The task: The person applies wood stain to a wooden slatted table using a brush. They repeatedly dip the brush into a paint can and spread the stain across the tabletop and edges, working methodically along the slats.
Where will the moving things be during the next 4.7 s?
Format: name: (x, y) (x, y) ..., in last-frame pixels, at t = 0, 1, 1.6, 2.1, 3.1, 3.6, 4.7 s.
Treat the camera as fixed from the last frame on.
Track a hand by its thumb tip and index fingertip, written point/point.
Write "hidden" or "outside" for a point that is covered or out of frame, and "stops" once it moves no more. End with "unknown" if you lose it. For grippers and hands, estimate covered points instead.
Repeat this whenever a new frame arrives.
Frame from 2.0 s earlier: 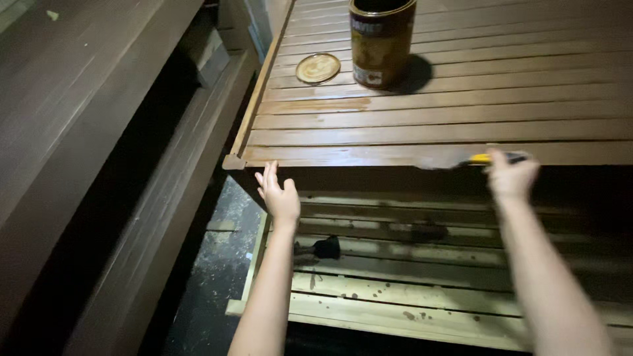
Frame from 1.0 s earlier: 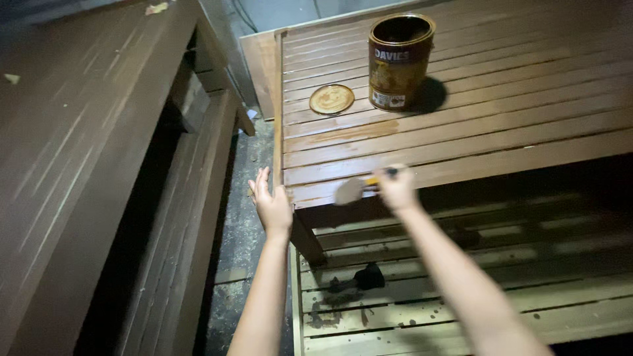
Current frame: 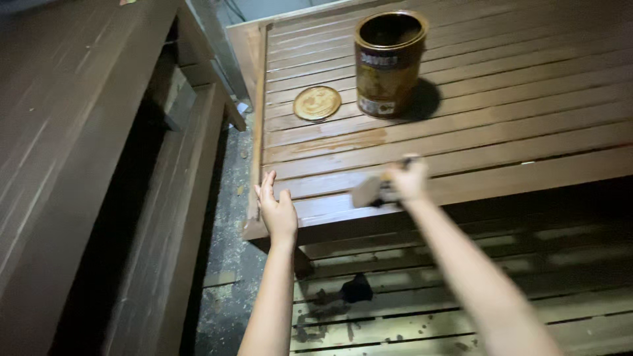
paintbrush with yellow and black handle: (382, 183) (359, 177) (417, 170) (338, 179) (338, 161) (314, 138) (339, 156)
left hand: (286, 187)/(273, 167) (303, 173)/(292, 154) (300, 172)/(290, 153) (284, 172)/(275, 154) (273, 168)/(262, 152) (272, 171)/(262, 155) (277, 166)/(266, 149)
right hand: (384, 164)/(398, 155) (361, 153)/(369, 147) (410, 156)/(409, 155) (344, 157)/(350, 158) (342, 143)/(348, 139) (316, 118)/(324, 117) (336, 153)/(331, 148)

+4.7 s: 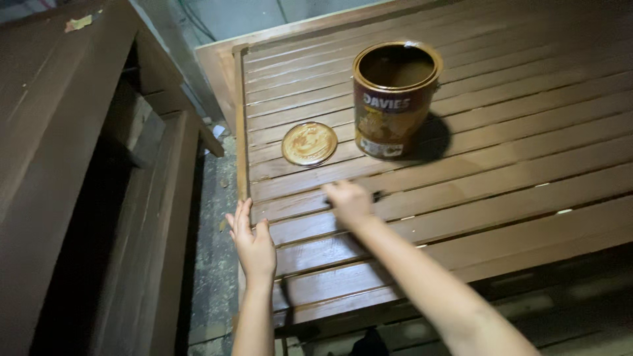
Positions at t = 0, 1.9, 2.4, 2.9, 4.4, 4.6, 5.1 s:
paintbrush with yellow and black handle: (336, 200) (487, 165) (510, 142) (415, 197) outside (519, 190) (576, 168)
left hand: (264, 222)/(250, 201) (325, 209)/(309, 189) (331, 210)/(318, 190) (326, 216)/(313, 196) (348, 204)/(336, 184) (359, 202)/(348, 181) (379, 201)/(365, 179)
right hand: (332, 196)/(326, 192) (479, 150)/(486, 151) (532, 117)/(553, 113) (405, 183)/(422, 191) (619, 135)/(626, 137) (505, 171)/(510, 173) (582, 142)/(603, 140)

